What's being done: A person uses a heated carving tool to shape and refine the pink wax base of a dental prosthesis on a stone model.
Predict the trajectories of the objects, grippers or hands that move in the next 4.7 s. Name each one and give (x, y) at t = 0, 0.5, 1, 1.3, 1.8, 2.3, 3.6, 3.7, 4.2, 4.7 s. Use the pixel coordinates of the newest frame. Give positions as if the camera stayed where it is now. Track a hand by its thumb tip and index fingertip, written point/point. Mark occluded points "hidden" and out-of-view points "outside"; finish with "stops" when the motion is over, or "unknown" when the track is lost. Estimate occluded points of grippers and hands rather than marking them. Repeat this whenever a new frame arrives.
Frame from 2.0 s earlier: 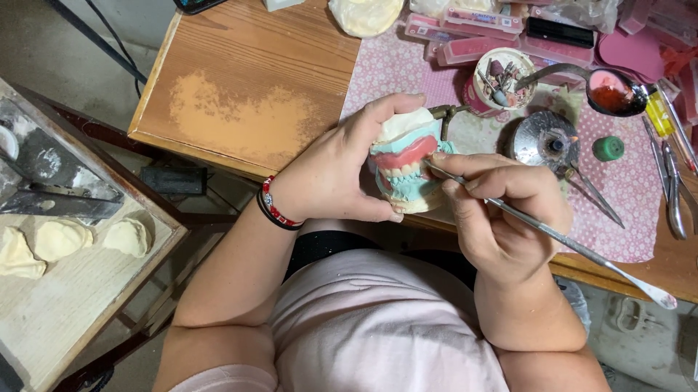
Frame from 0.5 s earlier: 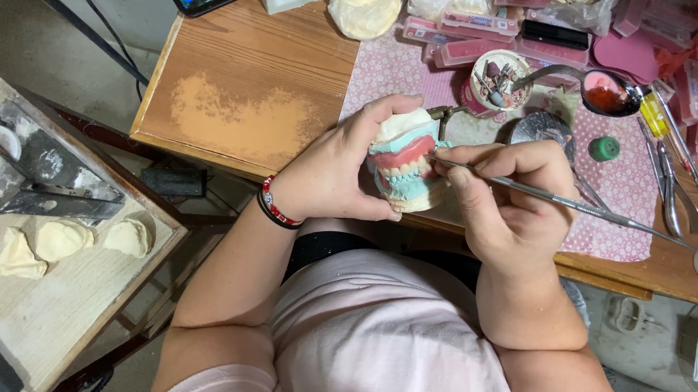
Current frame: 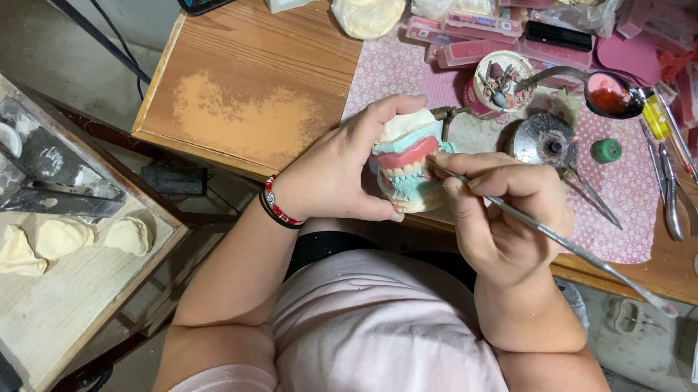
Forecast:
long metal wax carving tool: (551, 233) (549, 243) (614, 202) (629, 173) (567, 166) (580, 165) outside outside outside outside
right hand: (460, 183)/(486, 191) (451, 179)/(479, 195) (519, 166)/(566, 176) (523, 170)/(566, 162) (477, 169)/(512, 163) (470, 167)/(504, 161) outside outside outside (668, 121)/outside

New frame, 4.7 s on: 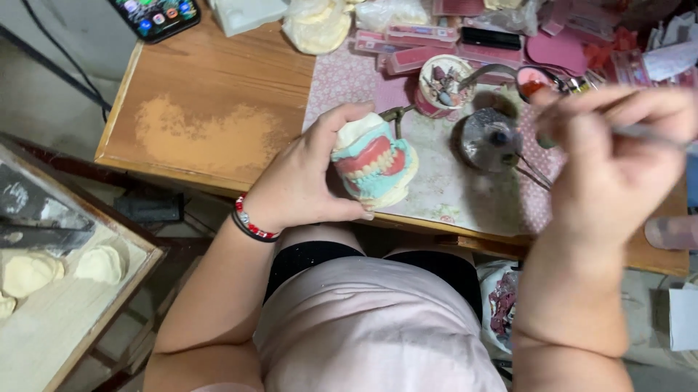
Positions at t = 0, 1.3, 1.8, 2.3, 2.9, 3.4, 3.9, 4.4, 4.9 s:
long metal wax carving tool: (638, 132) (460, 242) (461, 219) (469, 238) (479, 229) (487, 222) (501, 198) (493, 196) (501, 192)
left hand: (360, 211)/(364, 111) (371, 208)/(364, 112) (376, 207)/(363, 110) (369, 209)/(365, 110) (363, 208)/(364, 110) (362, 206)/(365, 109) (368, 206)/(364, 109) stops
right hand: (578, 106)/(624, 120) (398, 188)/(424, 201) (401, 190)/(426, 197) (397, 185)/(416, 198) (399, 179)/(420, 189) (406, 174)/(426, 186) (411, 169)/(438, 175) stops

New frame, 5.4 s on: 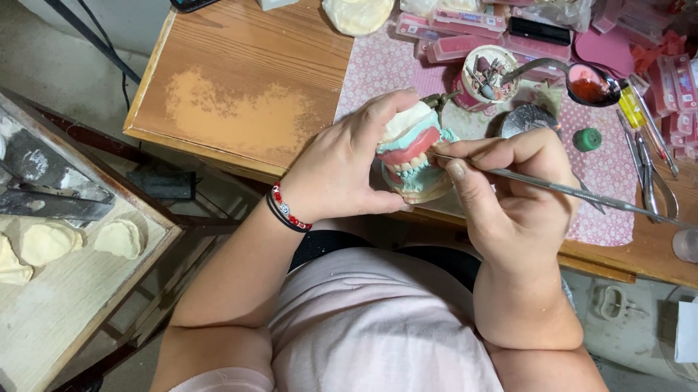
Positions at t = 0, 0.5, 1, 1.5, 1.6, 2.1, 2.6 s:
dental stone model with pink wax denture: (414, 150) (418, 151) (419, 148) (417, 148) (418, 149) (412, 153) (385, 102)
long metal wax carving tool: (562, 189) (657, 160) outside outside outside outside (634, 175)
left hand: (402, 202)/(411, 98) (400, 204)/(411, 98) (402, 199)/(414, 96) (405, 199)/(414, 94) (404, 199)/(414, 95) (407, 203)/(395, 91) (401, 157)/(340, 51)
right hand: (460, 162)/(486, 168) (581, 137)/(645, 145) (664, 69)/outside (681, 56)/outside (687, 51)/outside outside (631, 175)/(634, 167)

